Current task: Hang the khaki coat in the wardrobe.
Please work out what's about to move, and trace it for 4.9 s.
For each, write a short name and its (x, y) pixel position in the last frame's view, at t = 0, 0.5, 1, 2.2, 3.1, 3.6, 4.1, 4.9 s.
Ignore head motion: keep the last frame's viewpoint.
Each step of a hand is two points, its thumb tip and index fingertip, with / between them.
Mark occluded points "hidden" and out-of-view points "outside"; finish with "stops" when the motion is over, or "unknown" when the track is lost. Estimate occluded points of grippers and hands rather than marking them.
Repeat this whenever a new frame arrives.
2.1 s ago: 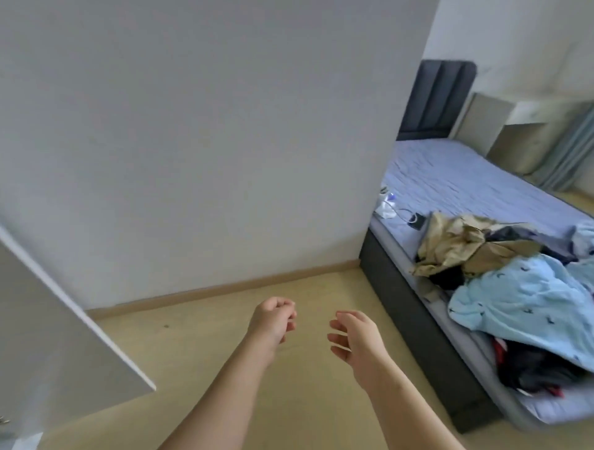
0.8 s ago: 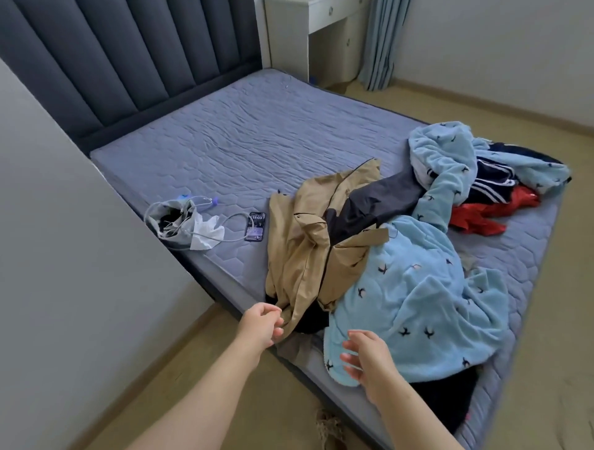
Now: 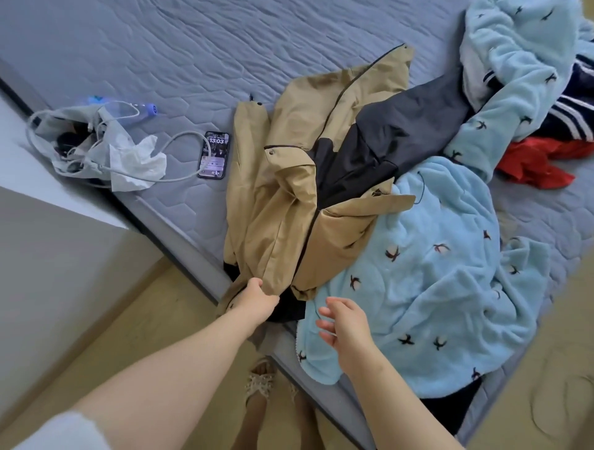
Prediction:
khaki and black coat: (316, 181) (311, 185) (314, 180) outside (331, 218) (314, 253) (231, 269) hidden
left hand: (275, 294)/(263, 282) (279, 303)/(263, 286) (226, 270)/(241, 271) unknown
right hand: (330, 300)/(324, 301) (321, 302)/(315, 303) (317, 325)/(306, 319) unknown

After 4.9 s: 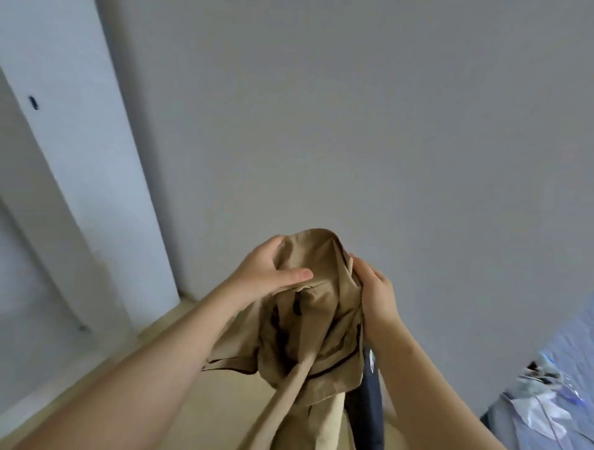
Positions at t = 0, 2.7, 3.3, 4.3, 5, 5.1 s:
khaki and black coat: (306, 339) outside outside outside outside outside
left hand: (315, 270)/(301, 244) outside outside outside outside outside
right hand: (344, 258)/(333, 272) outside outside outside outside outside

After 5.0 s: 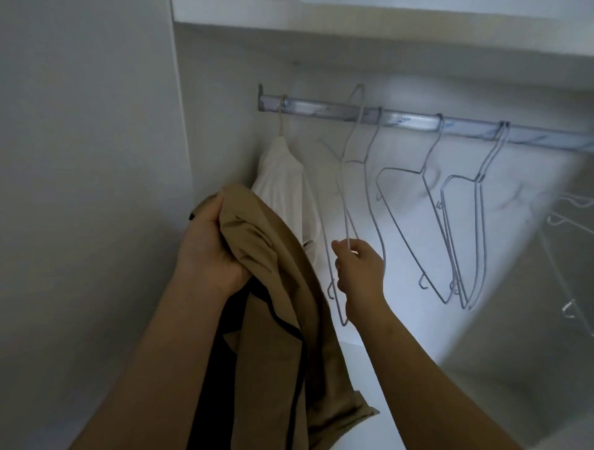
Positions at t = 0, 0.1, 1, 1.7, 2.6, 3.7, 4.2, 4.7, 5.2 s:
khaki and black coat: (269, 334) (278, 350) outside outside outside hidden hidden outside outside
white wire hanger: (342, 223) (354, 233) outside outside outside outside hidden hidden outside
left hand: (254, 199)/(276, 207) (248, 221)/(276, 200) outside outside outside unknown
right hand: (335, 241)/(333, 245) (350, 253)/(349, 263) outside outside outside outside outside outside outside

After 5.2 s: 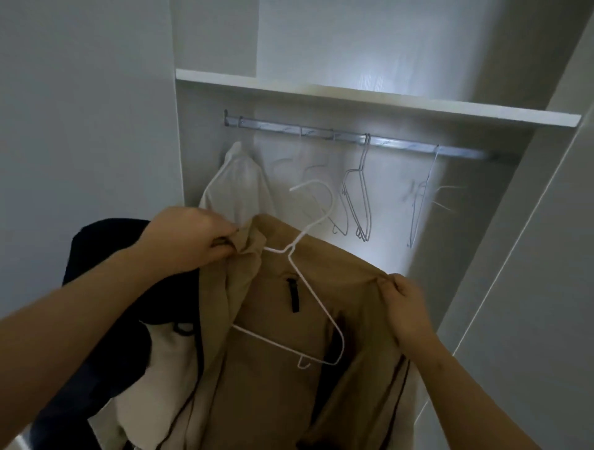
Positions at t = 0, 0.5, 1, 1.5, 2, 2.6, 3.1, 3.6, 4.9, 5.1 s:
khaki and black coat: (251, 343) (301, 344) (317, 341) (315, 341) (323, 340) (303, 335) (284, 343) (300, 343) (257, 205) (262, 194)
white wire hanger: (290, 278) (322, 224) (357, 246) (354, 249) (368, 247) (347, 225) (332, 243) (338, 257) (274, 139) (280, 124)
left hand: (237, 246)/(221, 250) (267, 230)/(264, 234) (300, 248)/(292, 250) (331, 317)/(339, 309) (316, 257)/(296, 256) (304, 233)/(289, 227) (291, 262)/(271, 233) (295, 268)/(284, 258) (235, 164)/(235, 161) (239, 160)/(242, 158)
right hand: (382, 275)/(373, 294) (387, 257)/(379, 261) (369, 262)/(374, 281) (370, 262)/(369, 284) (384, 259)/(384, 261) (337, 255)/(332, 255) (341, 261)/(335, 252) (333, 262)/(335, 277) (268, 164)/(268, 166) (273, 150)/(274, 151)

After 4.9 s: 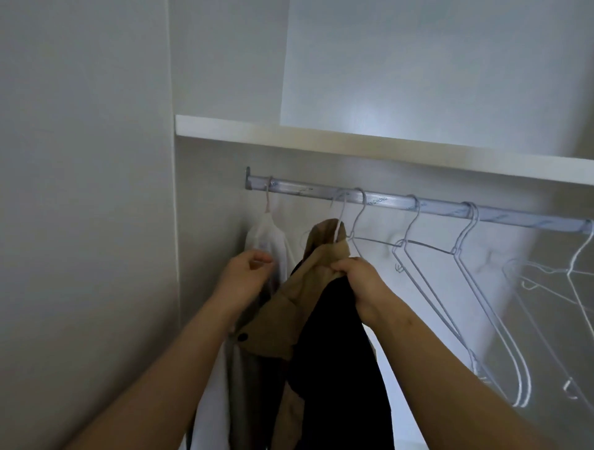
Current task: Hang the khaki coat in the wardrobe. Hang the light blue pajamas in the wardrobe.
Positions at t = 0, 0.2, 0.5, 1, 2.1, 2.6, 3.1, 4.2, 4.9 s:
khaki and black coat: (320, 353) (319, 317) (312, 309) (306, 310) (311, 398) outside outside hidden hidden
white wire hanger: (340, 223) (340, 194) (330, 205) (326, 207) (326, 207) hidden hidden hidden hidden
left hand: (271, 262)/(273, 261) (274, 250)/(279, 248) (262, 252)/(267, 242) (253, 271)/(255, 235) (258, 437)/(263, 427) outside unknown
right hand: (329, 265)/(326, 265) (331, 234)/(329, 233) (318, 244)/(322, 242) (299, 270)/(319, 242) outside/(305, 437) outside unknown

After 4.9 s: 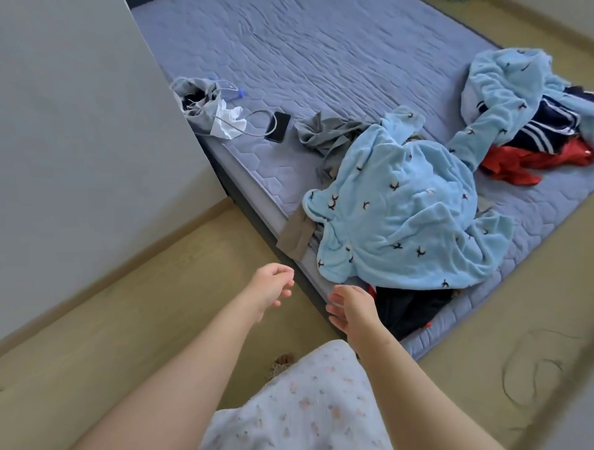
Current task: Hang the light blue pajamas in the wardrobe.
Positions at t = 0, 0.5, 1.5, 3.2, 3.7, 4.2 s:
light blue fleece pajama top: (408, 209) (408, 209) (393, 222) (357, 162) (56, 289) hidden
left hand: (290, 269)/(296, 271) (322, 264)/(328, 264) (314, 264)/(317, 263) (305, 137)/(310, 144) outside unknown
right hand: (334, 294)/(333, 295) (350, 274)/(348, 271) (340, 256)/(341, 259) (385, 76)/(396, 77) outside unknown

